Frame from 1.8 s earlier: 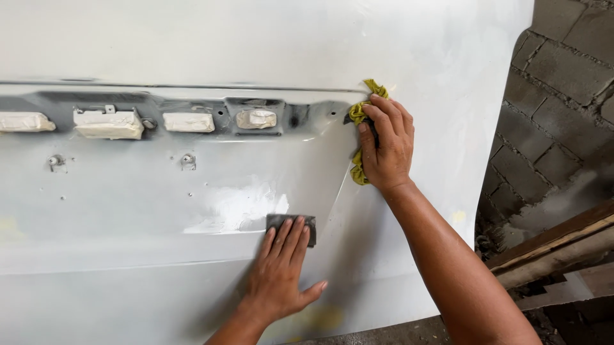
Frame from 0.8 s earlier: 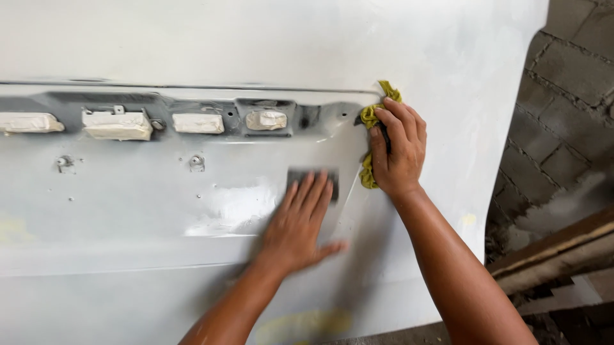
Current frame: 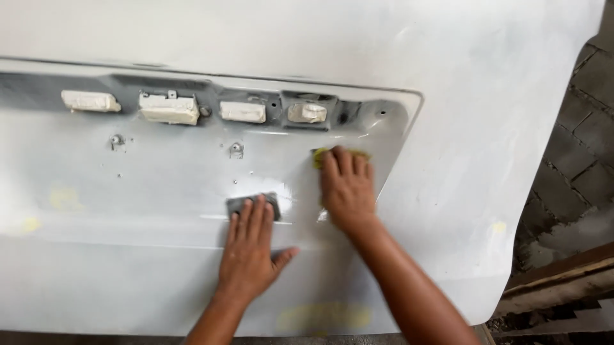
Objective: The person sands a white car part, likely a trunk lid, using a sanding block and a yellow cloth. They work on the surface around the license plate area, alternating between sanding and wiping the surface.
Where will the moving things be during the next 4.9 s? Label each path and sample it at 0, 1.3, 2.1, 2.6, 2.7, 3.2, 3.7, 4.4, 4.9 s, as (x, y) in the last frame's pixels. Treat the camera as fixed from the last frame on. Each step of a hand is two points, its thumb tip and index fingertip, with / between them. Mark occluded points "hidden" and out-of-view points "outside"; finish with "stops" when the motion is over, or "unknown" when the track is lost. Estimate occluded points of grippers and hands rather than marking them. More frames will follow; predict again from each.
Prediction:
dark gray sanding block: (253, 208) (291, 226) (277, 155) (273, 173) (273, 204) (276, 220) (177, 218) (344, 197) (407, 107)
yellow and gray cloth bundle: (338, 168) (380, 153) (352, 169) (349, 170) (348, 167) (349, 169) (225, 209) (382, 232) (460, 144)
left hand: (299, 257)/(271, 207) (323, 265)/(302, 221) (305, 192)/(292, 153) (308, 217)/(290, 170) (304, 257)/(289, 205) (304, 272)/(291, 220) (218, 251)/(195, 216) (368, 242)/(359, 199) (421, 160)/(427, 116)
right hand: (331, 176)/(328, 152) (370, 146)/(377, 135) (342, 169)/(345, 154) (340, 170)/(343, 156) (339, 167)/(343, 151) (340, 166)/(347, 148) (225, 232)/(216, 208) (383, 253)/(377, 232) (454, 145)/(471, 124)

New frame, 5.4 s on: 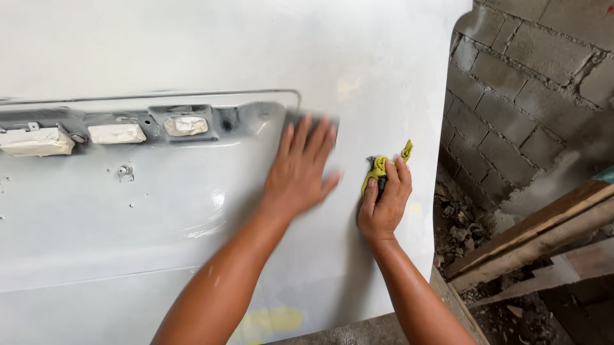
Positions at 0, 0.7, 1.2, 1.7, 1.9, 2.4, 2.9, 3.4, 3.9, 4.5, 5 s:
dark gray sanding block: (311, 127) (315, 113) (277, 252) (288, 256) (319, 264) (334, 240) (400, 183) (405, 158) (408, 133) (402, 226) (325, 164)
yellow and gray cloth bundle: (382, 173) (359, 204) (321, 263) (296, 295) (314, 305) (333, 285) (314, 121) (314, 118) (334, 106) (359, 198) (242, 254)
left hand: (340, 172)/(331, 127) (343, 167)/(336, 122) (282, 282)/(288, 252) (285, 276)/(283, 250) (310, 284)/(306, 252) (334, 274)/(338, 262) (329, 131)/(313, 110) (327, 146)/(326, 110) (369, 140)/(353, 96) (360, 227)/(368, 199) (275, 264)/(248, 243)
right hand: (373, 180)/(388, 160) (353, 216)/(367, 194) (317, 250)/(323, 246) (298, 270)/(293, 258) (321, 270)/(306, 249) (349, 242)/(339, 233) (391, 204)/(391, 187) (376, 191)/(400, 156) (373, 172)/(401, 136) (380, 253)/(398, 221) (316, 218)/(316, 176)

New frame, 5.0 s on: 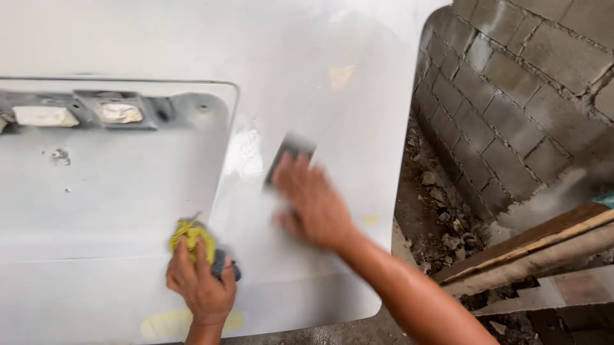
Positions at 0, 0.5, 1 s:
dark gray sanding block: (290, 161) (272, 131) (277, 131)
left hand: (234, 260)/(206, 236) (223, 270)/(202, 246) (223, 273)/(203, 249)
right hand: (277, 217)/(277, 173) (257, 191)/(259, 141) (263, 183)/(263, 141)

